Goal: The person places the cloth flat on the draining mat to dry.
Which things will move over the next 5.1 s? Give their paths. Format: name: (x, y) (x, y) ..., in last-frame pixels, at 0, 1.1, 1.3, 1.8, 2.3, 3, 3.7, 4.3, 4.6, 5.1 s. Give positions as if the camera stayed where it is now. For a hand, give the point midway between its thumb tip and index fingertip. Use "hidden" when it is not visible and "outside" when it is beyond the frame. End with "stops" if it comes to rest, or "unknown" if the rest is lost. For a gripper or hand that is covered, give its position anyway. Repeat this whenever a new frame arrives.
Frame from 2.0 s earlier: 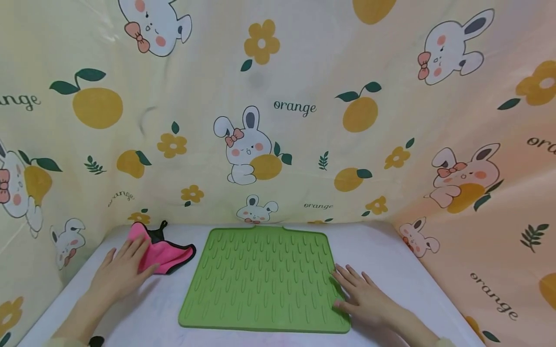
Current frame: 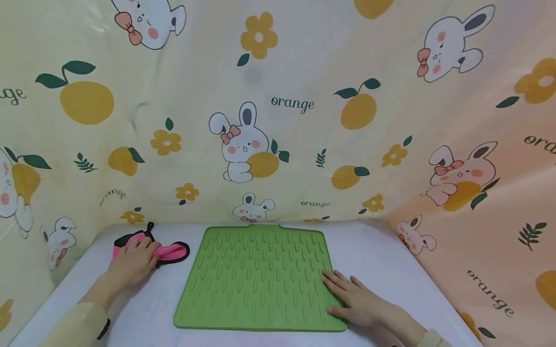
pink cloth with black trim: (153, 250) (177, 242) (190, 238) (228, 233) (273, 229) (280, 269) (273, 277) (273, 279) (265, 276) (263, 276)
left hand: (165, 253) (181, 243) (192, 239) (230, 233) (275, 229) (284, 264) (282, 285) (279, 264) (262, 245) (258, 254)

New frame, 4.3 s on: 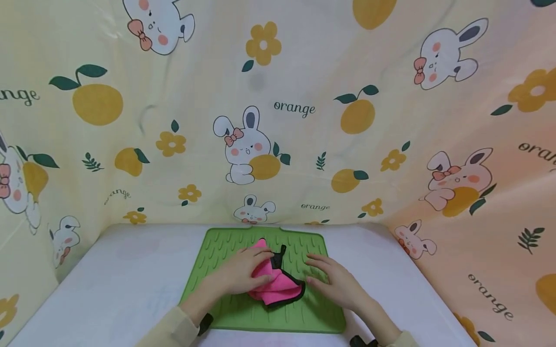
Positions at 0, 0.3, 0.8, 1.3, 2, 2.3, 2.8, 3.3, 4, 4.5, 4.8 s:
left hand: (279, 265) (262, 246) (258, 254) (255, 250) (244, 251) (244, 258) (239, 250) (241, 249) (242, 251) (239, 245) (236, 239)
right hand: (310, 270) (293, 271) (290, 277) (293, 274) (303, 261) (300, 270) (304, 268) (311, 283) (311, 283) (315, 274) (316, 266)

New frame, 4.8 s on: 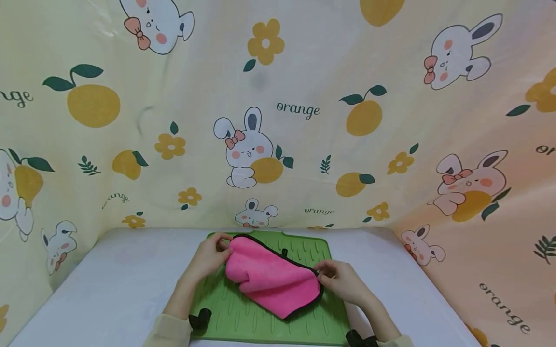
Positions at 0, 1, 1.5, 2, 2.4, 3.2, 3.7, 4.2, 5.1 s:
pink cloth with black trim: (273, 277) (272, 276) (272, 277) (272, 275) (272, 270) (274, 254) (267, 254) stops
left hand: (238, 245) (236, 244) (235, 248) (236, 245) (235, 243) (234, 234) (229, 238) (230, 244) (228, 248)
right hand: (321, 274) (320, 265) (318, 275) (321, 271) (325, 260) (327, 237) (317, 238) (308, 242) (310, 247)

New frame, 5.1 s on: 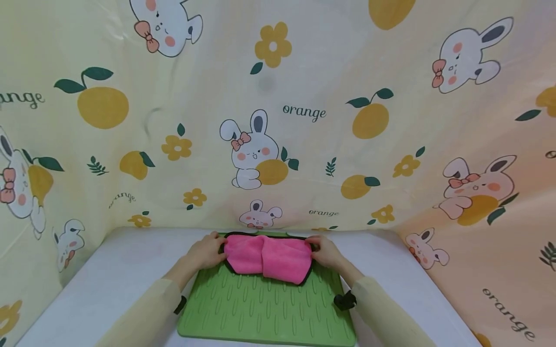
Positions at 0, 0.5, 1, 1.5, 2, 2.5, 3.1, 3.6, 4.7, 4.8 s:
left hand: (233, 249) (238, 256) (253, 270) (253, 274) (253, 271) (250, 258) (233, 240) (234, 247) (248, 255) (250, 257)
right hand: (314, 248) (313, 251) (298, 272) (297, 281) (297, 280) (305, 266) (319, 253) (321, 261) (302, 266) (297, 270)

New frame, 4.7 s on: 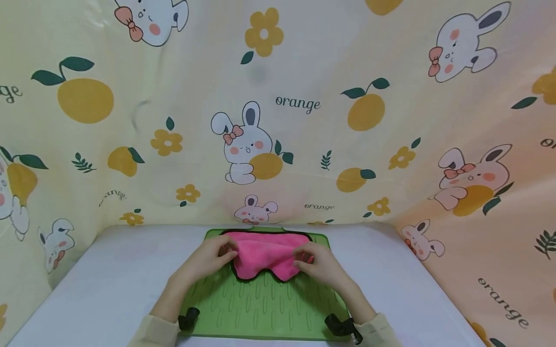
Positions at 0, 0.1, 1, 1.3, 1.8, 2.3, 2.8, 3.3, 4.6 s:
pink cloth with black trim: (267, 254) (266, 254) (266, 255) (266, 255) (266, 255) (265, 254) (264, 256) (263, 264) (263, 267)
left hand: (243, 252) (245, 253) (249, 273) (249, 274) (249, 272) (244, 267) (239, 273) (241, 289) (228, 306)
right hand: (298, 261) (294, 265) (289, 278) (290, 277) (290, 275) (295, 269) (302, 271) (298, 280) (306, 292)

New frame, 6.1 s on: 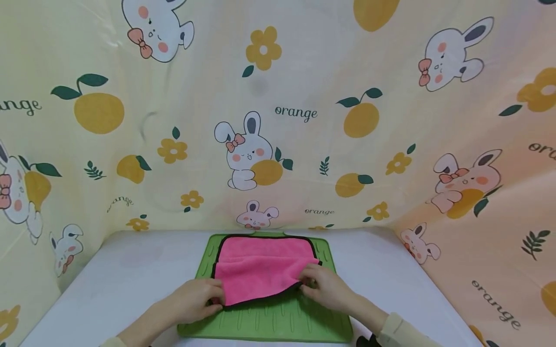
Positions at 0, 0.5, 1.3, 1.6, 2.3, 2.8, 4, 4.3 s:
pink cloth with black trim: (264, 269) (264, 266) (264, 279) (263, 284) stops
left hand: (228, 309) (219, 299) (212, 327) (211, 333) (211, 337) (219, 318) (231, 249) (232, 244)
right hand: (304, 286) (315, 281) (316, 321) (316, 331) (318, 339) (315, 324) (314, 250) (313, 246)

